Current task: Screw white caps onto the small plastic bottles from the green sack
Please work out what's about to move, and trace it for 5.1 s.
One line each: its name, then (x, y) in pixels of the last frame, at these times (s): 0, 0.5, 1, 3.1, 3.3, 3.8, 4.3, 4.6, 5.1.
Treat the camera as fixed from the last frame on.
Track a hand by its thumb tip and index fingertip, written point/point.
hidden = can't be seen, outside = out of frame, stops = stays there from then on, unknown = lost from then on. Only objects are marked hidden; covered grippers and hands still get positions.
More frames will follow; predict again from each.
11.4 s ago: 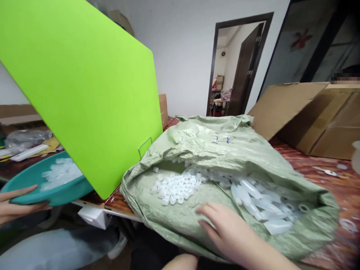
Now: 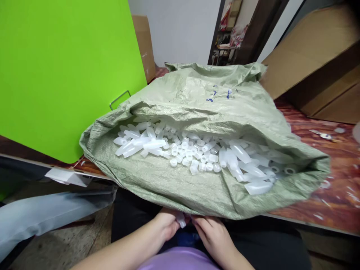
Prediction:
pair of small white plastic bottles: (181, 220) (180, 227) (185, 227) (174, 214) (178, 220) (187, 230) (183, 232) (188, 232) (187, 228)
left hand: (188, 201)/(188, 202) (189, 213)/(187, 216) (196, 215)/(186, 232) (181, 202)/(176, 209) (180, 207)/(178, 213) (185, 222)/(187, 224) (188, 217)/(183, 246) (191, 218)/(184, 242) (190, 217)/(183, 237)
right hand: (199, 225)/(190, 217) (204, 217)/(199, 210) (203, 237)/(197, 231) (192, 187)/(193, 186) (191, 172)/(191, 170) (195, 245)/(186, 229) (199, 246)/(190, 239) (198, 224)/(195, 241) (197, 225)/(192, 235)

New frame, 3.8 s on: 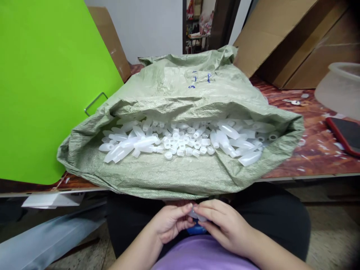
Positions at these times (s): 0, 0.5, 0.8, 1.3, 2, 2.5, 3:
left hand: (191, 208)/(194, 209) (193, 203)/(194, 230) (196, 203)/(194, 226) (195, 202)/(193, 222) (194, 205)/(189, 224) (195, 208)/(194, 208) (121, 162)/(107, 141)
right hand: (205, 225)/(194, 213) (209, 225)/(199, 221) (204, 206)/(205, 223) (203, 208)/(201, 218) (197, 212)/(200, 223) (208, 214)/(206, 217) (195, 155)/(193, 151)

